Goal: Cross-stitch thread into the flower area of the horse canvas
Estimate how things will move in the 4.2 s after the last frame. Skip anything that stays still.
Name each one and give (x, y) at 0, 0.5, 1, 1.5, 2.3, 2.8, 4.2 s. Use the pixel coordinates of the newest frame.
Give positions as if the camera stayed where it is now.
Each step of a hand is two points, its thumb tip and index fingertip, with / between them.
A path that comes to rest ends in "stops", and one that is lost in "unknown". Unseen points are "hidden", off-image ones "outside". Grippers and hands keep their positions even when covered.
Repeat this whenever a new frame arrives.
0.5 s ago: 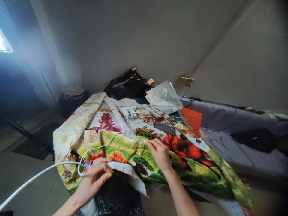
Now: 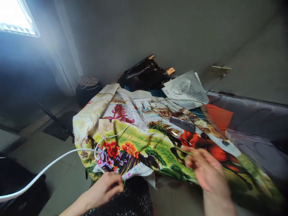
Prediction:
needle with green thread: (182, 151) (176, 186) (125, 148) (127, 168) (128, 157) (129, 151) (119, 155)
left hand: (124, 186)/(122, 192) (120, 192)/(121, 194) (112, 170)/(111, 163) unknown
right hand: (192, 151)/(193, 156) (228, 172)/(230, 181) (127, 150)/(125, 153) (132, 171)/(131, 174) (133, 165)/(133, 170) (129, 151)/(128, 154) (118, 155)/(117, 157)

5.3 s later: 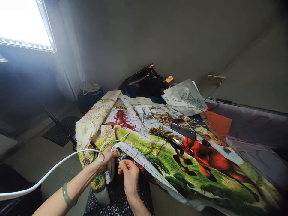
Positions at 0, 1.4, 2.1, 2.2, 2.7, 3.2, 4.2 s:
needle with green thread: (120, 162) (145, 153) (219, 154) (223, 156) (214, 153) (123, 161) (122, 159)
right hand: (121, 161)/(120, 163) (154, 146)/(152, 147) (235, 154)/(235, 162) (238, 157)/(239, 165) (203, 154)/(204, 155) (123, 162)/(122, 163) (125, 159)/(125, 159)

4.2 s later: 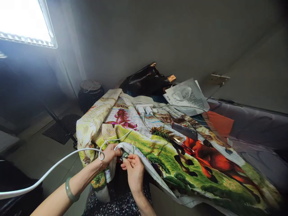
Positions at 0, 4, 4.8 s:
left hand: (124, 153)/(123, 152) (112, 175)/(110, 166) (112, 174)/(111, 165)

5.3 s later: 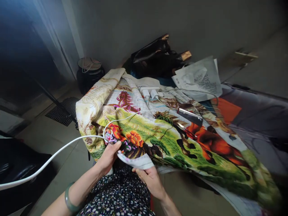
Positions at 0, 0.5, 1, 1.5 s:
needle with green thread: hidden (161, 125) (175, 114) (154, 127)
left hand: (122, 141)/(127, 140) (132, 129)/(135, 133) (133, 129)/(134, 133) (131, 130)/(130, 130)
right hand: (136, 167)/(133, 171) (162, 125)/(158, 129) (175, 115)/(174, 112) (156, 128)/(156, 133)

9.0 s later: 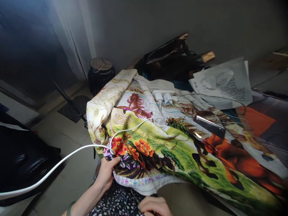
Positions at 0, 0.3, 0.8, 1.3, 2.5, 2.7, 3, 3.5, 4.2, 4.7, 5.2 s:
needle with green thread: hidden (117, 158) (161, 166) (121, 157) (122, 161) (123, 161) (122, 160) (122, 159) (164, 167) (169, 164) (172, 161)
left hand: (122, 156)/(119, 146) (119, 159)/(119, 154) (123, 158)/(123, 152) (120, 157)/(120, 150) stops
right hand: (144, 203)/(143, 211) (122, 159)/(118, 159) (169, 153)/(168, 156) (124, 156)/(122, 157) (127, 162)/(121, 162) (126, 162)/(120, 165) (126, 160)/(121, 163) (125, 159)/(120, 161) (182, 161)/(180, 169) unknown

